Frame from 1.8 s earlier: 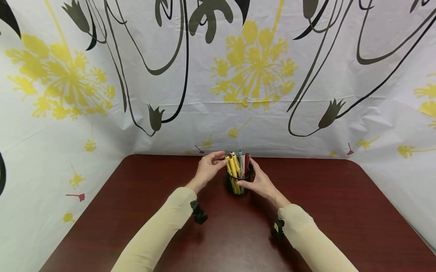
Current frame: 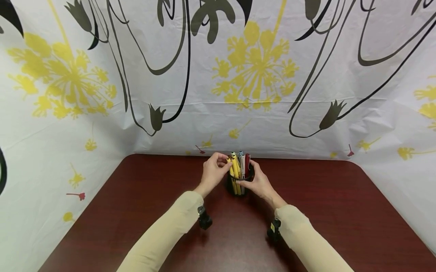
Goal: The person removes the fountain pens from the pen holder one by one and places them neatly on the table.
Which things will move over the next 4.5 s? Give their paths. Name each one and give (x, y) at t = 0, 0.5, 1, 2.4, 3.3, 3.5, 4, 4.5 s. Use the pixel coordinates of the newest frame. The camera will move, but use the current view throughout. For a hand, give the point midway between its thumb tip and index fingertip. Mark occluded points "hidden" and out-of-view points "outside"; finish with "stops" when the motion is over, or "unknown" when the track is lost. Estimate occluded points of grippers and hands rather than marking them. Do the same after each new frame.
yellow fountain pen: (233, 176) (232, 175) (228, 166) (201, 157) (206, 167) stops
left hand: (234, 161) (235, 160) (227, 155) (187, 151) (195, 161) (195, 162) stops

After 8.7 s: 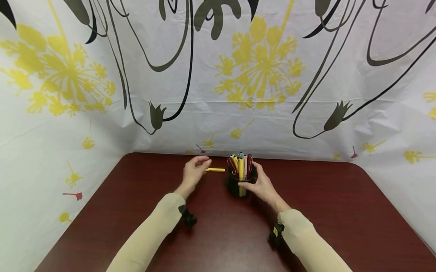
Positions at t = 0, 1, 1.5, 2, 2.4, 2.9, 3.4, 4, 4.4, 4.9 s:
red fountain pen: (233, 169) (233, 169) (235, 170) (237, 173) (237, 174) (236, 175) (232, 170) (209, 154) (202, 164) (207, 172)
left hand: (214, 160) (235, 159) (237, 160) (239, 163) (241, 163) (241, 167) (230, 159) (193, 145) (187, 155) (195, 166)

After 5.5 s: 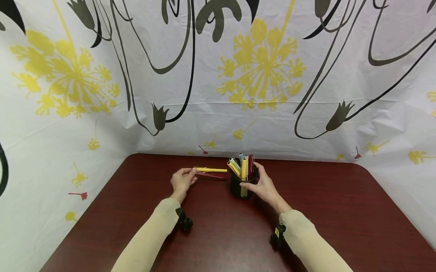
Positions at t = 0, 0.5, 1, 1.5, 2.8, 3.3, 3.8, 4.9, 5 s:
left hand: (199, 170) (201, 172) (200, 173) (200, 174) (200, 173) (200, 173) (200, 170) (234, 165) (235, 165)

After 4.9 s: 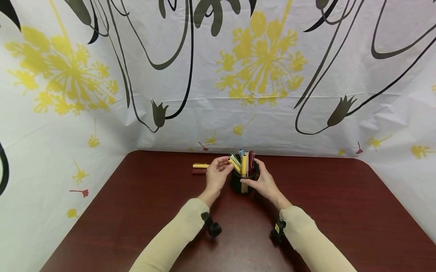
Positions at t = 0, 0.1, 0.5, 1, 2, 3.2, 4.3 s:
yellow fountain pen: (237, 168) (237, 168) (239, 170) (239, 170) (229, 165) (208, 175) (211, 180)
left hand: (235, 162) (235, 161) (236, 162) (237, 162) (220, 154) (195, 170) (198, 177)

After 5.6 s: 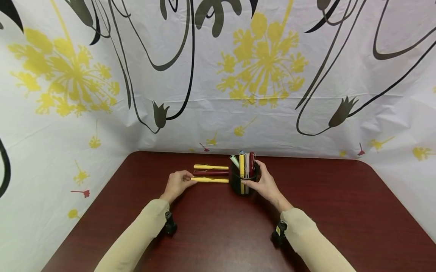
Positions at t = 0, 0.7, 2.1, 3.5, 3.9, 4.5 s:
pale green fountain pen: (237, 164) (237, 164) (237, 164) (238, 169) (235, 169) (228, 163)
left hand: (199, 180) (199, 180) (210, 170) (237, 159) (234, 157) (216, 151)

